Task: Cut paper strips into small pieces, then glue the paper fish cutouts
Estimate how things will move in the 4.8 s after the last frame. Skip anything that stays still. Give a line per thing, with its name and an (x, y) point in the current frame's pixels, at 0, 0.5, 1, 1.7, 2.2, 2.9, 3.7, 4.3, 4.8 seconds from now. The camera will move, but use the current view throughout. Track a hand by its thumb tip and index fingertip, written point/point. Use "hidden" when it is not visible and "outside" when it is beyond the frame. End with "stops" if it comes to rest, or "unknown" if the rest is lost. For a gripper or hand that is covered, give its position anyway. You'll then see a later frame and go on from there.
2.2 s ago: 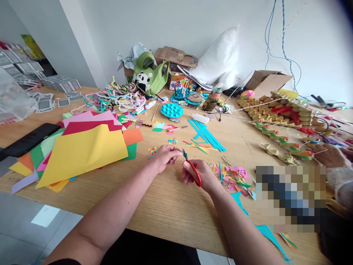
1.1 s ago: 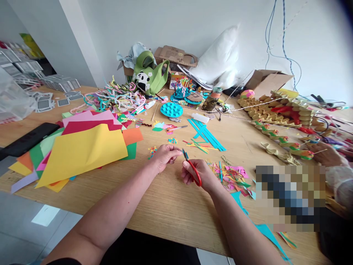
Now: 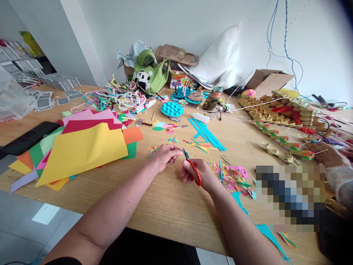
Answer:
red-handled scissors: (193, 167) (193, 167) (193, 167) (193, 167) (193, 167) (193, 167) (197, 164) (200, 163) (201, 162)
left hand: (185, 153)/(182, 153) (184, 153)/(181, 153) (185, 152)/(182, 154) (185, 154)/(182, 154) (185, 154)/(182, 154) (184, 154)/(181, 154) (185, 154)/(182, 155) (185, 156)/(183, 157) (165, 152)/(165, 155)
right hand: (181, 162)/(184, 173) (181, 162)/(183, 173) (182, 161)/(184, 173) (182, 161)/(183, 173) (181, 162)/(185, 173) (181, 162)/(185, 174) (185, 157)/(187, 168) (186, 157)/(190, 166) (186, 155)/(189, 166)

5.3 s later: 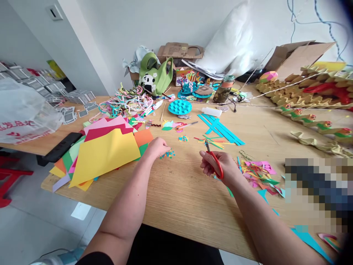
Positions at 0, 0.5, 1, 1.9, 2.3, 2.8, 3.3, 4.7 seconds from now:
red-handled scissors: (214, 158) (211, 165) (208, 167) (211, 163) (207, 165) stops
small turquoise paper piece: hidden hidden (197, 153) (192, 149) (191, 146) (195, 152) stops
left hand: (167, 150)/(166, 154) (199, 158)/(201, 151) (199, 156)/(196, 157) (195, 150)/(189, 148) (192, 148)/(187, 145) (196, 151)/(193, 151) (197, 152)/(194, 153) (197, 153)/(194, 154)
right hand: (198, 152)/(202, 165) (200, 156)/(199, 172) (204, 155)/(199, 174) (197, 155)/(200, 169) (191, 159)/(198, 171) stops

